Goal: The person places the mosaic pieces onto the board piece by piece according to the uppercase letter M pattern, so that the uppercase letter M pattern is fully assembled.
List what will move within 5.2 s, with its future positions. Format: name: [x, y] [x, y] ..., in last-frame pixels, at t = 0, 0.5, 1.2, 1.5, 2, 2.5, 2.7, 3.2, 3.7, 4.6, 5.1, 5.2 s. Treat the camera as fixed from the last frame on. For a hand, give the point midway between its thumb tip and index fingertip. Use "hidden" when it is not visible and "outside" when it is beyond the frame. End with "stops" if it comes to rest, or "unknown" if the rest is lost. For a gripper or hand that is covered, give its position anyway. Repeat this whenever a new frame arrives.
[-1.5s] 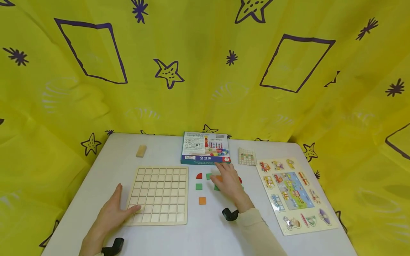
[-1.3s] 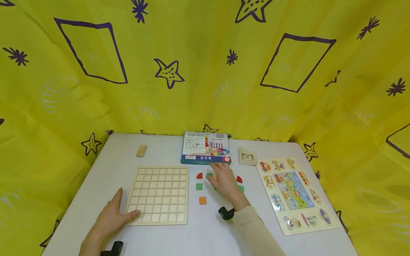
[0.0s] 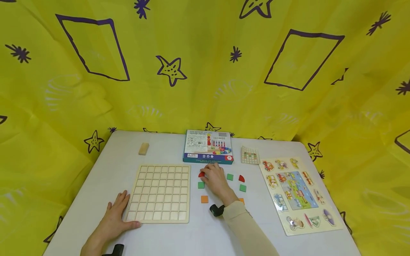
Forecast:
red quarter-circle mosaic piece: [201, 174] [201, 174] [197, 172] [192, 172] [182, 173] [171, 177] [165, 178] [154, 182] [149, 182] stops
right hand: [203, 175] [203, 176] [199, 173] [194, 172] [184, 173] [171, 178] [167, 179] [156, 183] [150, 183] stops

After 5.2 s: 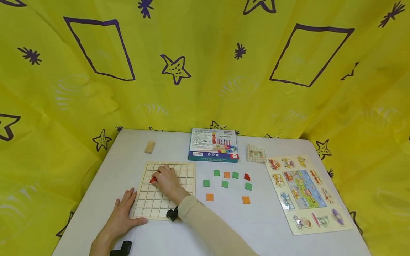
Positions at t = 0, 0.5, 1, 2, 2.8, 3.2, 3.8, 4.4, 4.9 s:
right hand: [154, 180] [154, 181] [156, 178] [172, 169] [203, 163] [214, 168] [218, 172] stops

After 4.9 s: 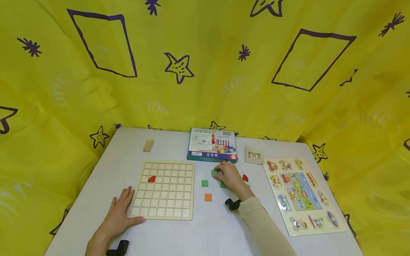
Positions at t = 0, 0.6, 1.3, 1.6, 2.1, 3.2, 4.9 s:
green square mosaic piece: [215, 173] [210, 170] [196, 167] [190, 167] [181, 168] [163, 176] [159, 179]
right hand: [216, 174] [210, 171] [197, 168] [192, 168] [182, 170] [163, 178] [160, 180]

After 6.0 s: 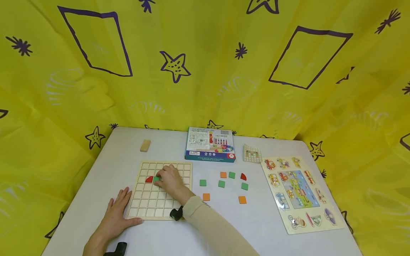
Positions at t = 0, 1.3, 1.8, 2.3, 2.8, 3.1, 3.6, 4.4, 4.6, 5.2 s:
orange square mosaic piece: hidden hidden hidden [223, 174] [223, 174] [223, 174] [223, 174] [223, 173] [222, 172] [215, 168]
right hand: [157, 181] [178, 168] [202, 162] [220, 163] [226, 168] [225, 173] [225, 175] [225, 175] [224, 172] [216, 169]

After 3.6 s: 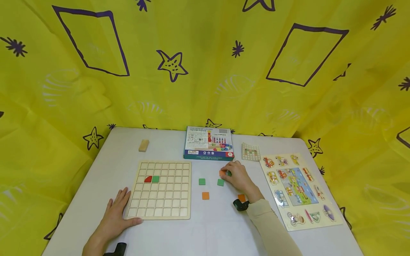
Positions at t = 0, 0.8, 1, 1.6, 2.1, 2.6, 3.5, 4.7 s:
orange square mosaic piece: [222, 173] [222, 172] [221, 171] [214, 167] [204, 166] [196, 167] [186, 170] [172, 174]
right hand: [224, 174] [224, 173] [222, 171] [215, 168] [205, 167] [197, 168] [186, 169] [173, 175]

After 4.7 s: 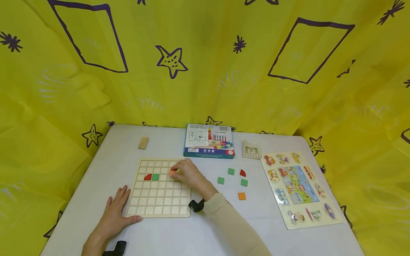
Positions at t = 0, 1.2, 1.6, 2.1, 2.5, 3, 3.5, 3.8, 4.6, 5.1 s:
orange square mosaic piece: [172, 173] [163, 177] stops
right hand: [172, 173] [163, 177] [164, 177] [163, 176] [164, 177] [166, 176] [173, 173] [182, 172] [209, 169] [225, 170]

